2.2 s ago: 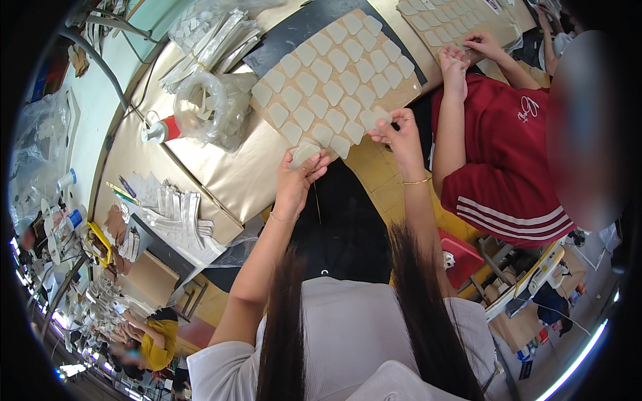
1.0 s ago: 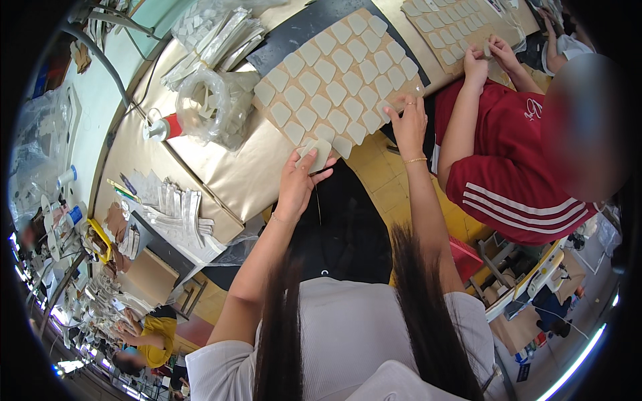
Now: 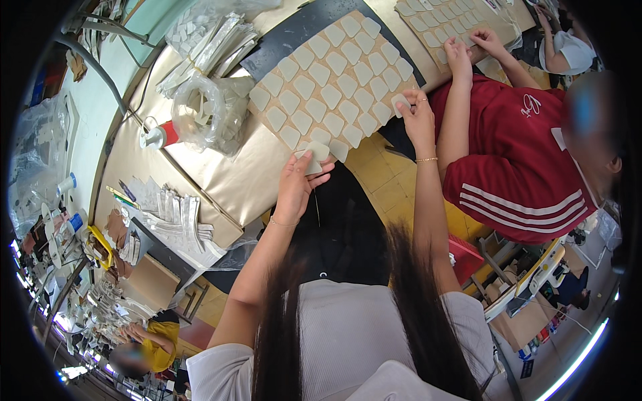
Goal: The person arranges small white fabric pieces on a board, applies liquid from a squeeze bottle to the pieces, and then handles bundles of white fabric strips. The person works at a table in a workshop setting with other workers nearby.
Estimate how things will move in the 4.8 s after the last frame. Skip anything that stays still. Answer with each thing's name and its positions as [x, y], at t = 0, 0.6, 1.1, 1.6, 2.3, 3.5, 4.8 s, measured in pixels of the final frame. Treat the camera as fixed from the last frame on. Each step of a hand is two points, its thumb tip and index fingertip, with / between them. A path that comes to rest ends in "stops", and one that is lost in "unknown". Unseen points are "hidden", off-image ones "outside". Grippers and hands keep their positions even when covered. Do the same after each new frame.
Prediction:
clear squeeze bottle with red band: [170, 132] [170, 132] [170, 132] [170, 132] [170, 132] [150, 177] [326, 249]
small stack of white fabric pieces: [314, 156] [315, 158] [319, 162] [309, 159] [199, 127] hidden hidden
small white fabric piece: hidden hidden [333, 145] [410, 94] [410, 94] [408, 99] [408, 99]
left hand: [307, 152]/[316, 150] [310, 152]/[316, 148] [324, 153]/[325, 150] [307, 151]/[312, 152] [202, 126]/[190, 124] [113, 216]/[113, 208] [246, 205]/[287, 179]
right hand: [396, 101]/[401, 102] [395, 98]/[408, 91] [345, 141]/[351, 140] [413, 93]/[419, 88] [415, 91]/[422, 88] [238, 230]/[235, 194] [322, 260]/[307, 218]

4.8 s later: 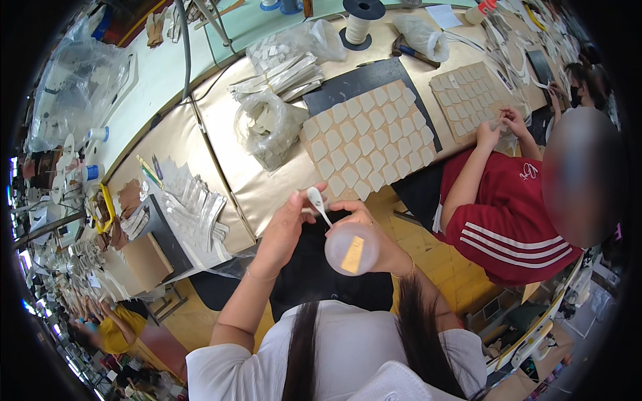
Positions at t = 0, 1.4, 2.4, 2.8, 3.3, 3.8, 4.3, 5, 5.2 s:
clear squeeze bottle with red band: [350, 246] [406, 100] [406, 98] [385, 91] [378, 88] [385, 96] [391, 99] [388, 93] [404, 90]
left hand: [294, 193]/[326, 190] [288, 166]/[305, 168] [293, 164]/[308, 166] [297, 167]/[312, 169] stops
right hand: [336, 267]/[335, 224] [401, 94]/[413, 90] [412, 91]/[411, 87] [362, 91]/[385, 86] [354, 92]/[376, 84] [359, 97]/[386, 91] [364, 97]/[391, 90] [365, 93]/[388, 86] [387, 84]/[406, 84]

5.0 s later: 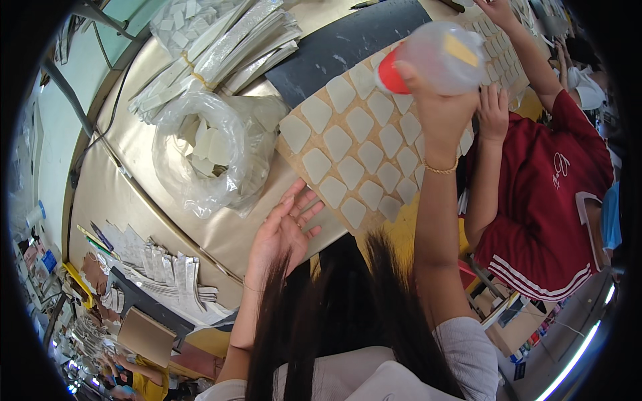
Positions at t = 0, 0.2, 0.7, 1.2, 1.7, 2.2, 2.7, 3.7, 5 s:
clear squeeze bottle with red band: [433, 62] [457, 58] [459, 131] [426, 39] [442, 53] [468, 48] [455, 34] [483, 33] [490, 40]
left hand: [286, 198]/[305, 181] [285, 199]/[303, 182] [277, 199]/[292, 184] [281, 198]/[296, 183] stops
right hand: [396, 64]/[430, 48] [440, 49]/[459, 47] [481, 129]/[466, 106] [388, 44]/[432, 38] [402, 54]/[440, 54] [435, 39]/[459, 42] [426, 27]/[454, 33] [465, 20]/[479, 27] [475, 28]/[490, 33]

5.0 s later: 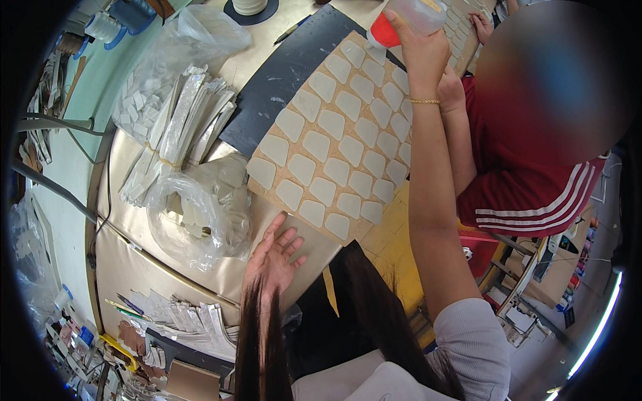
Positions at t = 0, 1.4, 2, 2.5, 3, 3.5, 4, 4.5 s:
clear squeeze bottle with red band: [409, 18] [313, 185] [355, 181] [337, 198] [367, 153] [331, 155] [346, 163] [350, 111]
left hand: [269, 235]/[282, 216] [254, 227]/[288, 214] [257, 221]/[291, 209] stops
right hand: [389, 14]/[408, 10] [289, 206]/[310, 166] [325, 198]/[362, 155] [302, 224]/[325, 181] [331, 174]/[363, 138] [295, 174]/[324, 143] [314, 182]/[345, 148] [317, 129]/[343, 101]

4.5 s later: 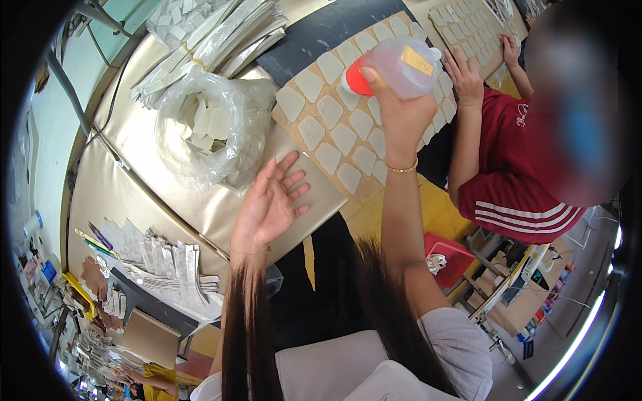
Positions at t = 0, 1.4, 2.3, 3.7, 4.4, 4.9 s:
clear squeeze bottle with red band: [395, 69] [416, 67] [423, 51] [447, 51] [453, 43] [489, 85]
right hand: [362, 74]/[390, 60] [386, 67]/[414, 62] [396, 47]/[426, 45] [427, 47]/[448, 49] [434, 37]/[450, 40] [483, 78]/[495, 77]

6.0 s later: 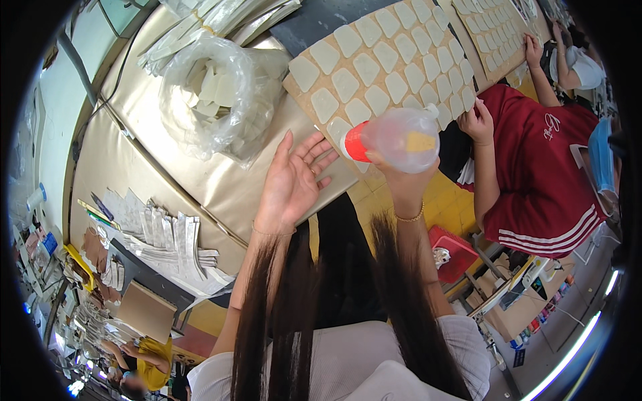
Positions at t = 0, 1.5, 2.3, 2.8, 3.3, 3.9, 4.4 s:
clear squeeze bottle with red band: [393, 140] [394, 105] [453, 101] [426, 99] [452, 84] [446, 86] [464, 64]
left hand: [288, 131]/[326, 135] [313, 147]/[342, 155] stops
right hand: [365, 151]/[399, 123] [360, 113]/[398, 90] [417, 97]/[449, 91] [390, 103]/[426, 90] [425, 77]/[451, 72] [418, 85]/[444, 80] [438, 57]/[460, 60]

